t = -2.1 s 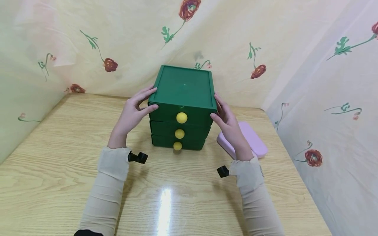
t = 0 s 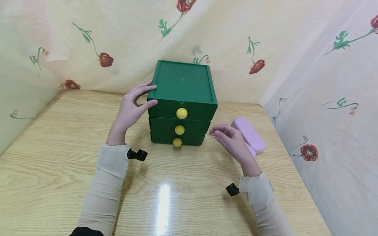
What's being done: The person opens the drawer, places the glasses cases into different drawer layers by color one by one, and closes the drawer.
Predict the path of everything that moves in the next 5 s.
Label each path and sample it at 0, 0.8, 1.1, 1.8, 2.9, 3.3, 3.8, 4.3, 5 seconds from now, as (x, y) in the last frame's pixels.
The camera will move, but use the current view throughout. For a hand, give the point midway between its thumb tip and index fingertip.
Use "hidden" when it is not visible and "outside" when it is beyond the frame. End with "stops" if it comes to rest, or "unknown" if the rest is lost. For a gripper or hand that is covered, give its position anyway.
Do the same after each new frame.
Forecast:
green drawer with yellow knob: (177, 138) (177, 138) (177, 138) (177, 138) (176, 141) (177, 144) (176, 149) (176, 156) (175, 164)
right hand: (220, 130) (199, 144) (193, 145) (184, 143) (182, 145) (182, 148) (182, 154) (182, 161) (180, 169)

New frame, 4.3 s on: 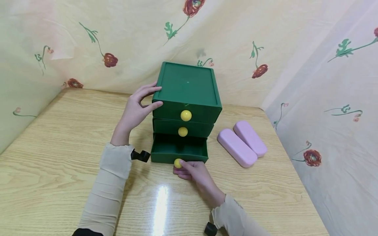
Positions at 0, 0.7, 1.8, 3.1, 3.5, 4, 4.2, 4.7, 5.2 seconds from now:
green drawer with yellow knob: (178, 158) (178, 166) (178, 176) stops
right hand: (184, 163) (182, 171) (182, 182) (209, 190) (221, 184) (237, 156) (241, 149) (243, 144) (239, 149)

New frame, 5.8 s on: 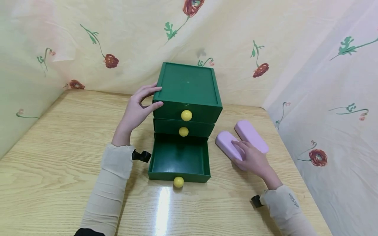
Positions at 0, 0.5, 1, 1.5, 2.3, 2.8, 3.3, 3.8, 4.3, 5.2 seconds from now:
lilac glasses case: (234, 148) (233, 147) (231, 150) (214, 153) (193, 152) (187, 151) (181, 151) (181, 151) (183, 148) (183, 145)
right hand: (240, 150) (242, 150) (242, 155) (224, 159) (201, 156) (195, 154) (188, 153) (187, 153) (186, 151) (190, 149)

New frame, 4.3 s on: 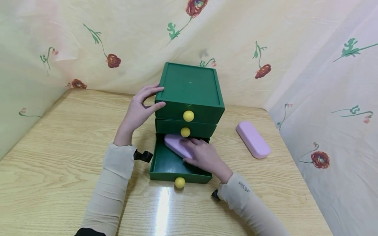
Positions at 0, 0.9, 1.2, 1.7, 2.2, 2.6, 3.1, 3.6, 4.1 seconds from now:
right hand: (188, 151) (191, 149) (193, 149) (194, 148) (197, 151) (205, 153) (220, 148) (238, 142) (251, 139)

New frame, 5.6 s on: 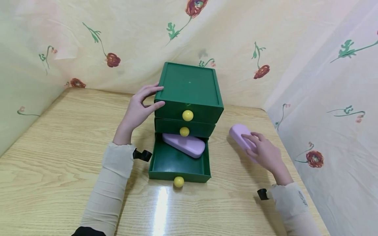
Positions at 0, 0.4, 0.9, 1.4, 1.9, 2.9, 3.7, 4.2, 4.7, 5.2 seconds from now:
lilac glasses case: (247, 142) (242, 142) (237, 149) (223, 152) (203, 154) (176, 155) stops
right hand: (251, 142) (249, 146) (245, 154) (229, 158) (210, 159) (183, 159) (182, 157) (182, 158) (184, 158) (183, 162)

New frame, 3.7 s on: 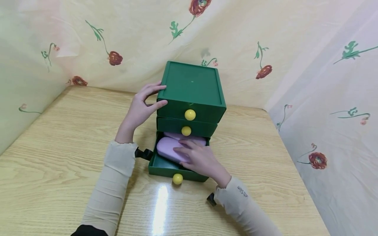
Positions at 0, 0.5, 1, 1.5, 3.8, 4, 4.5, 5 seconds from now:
green drawer with yellow knob: (178, 174) (178, 174) (178, 174) (178, 174) (180, 166) (179, 165) (180, 159) (181, 151)
lilac glasses case: (180, 152) (180, 152) (179, 152) (179, 152) (181, 144) stops
right hand: (183, 157) (184, 158) (186, 158) (184, 161) (186, 176) (186, 174) (186, 168) (187, 158)

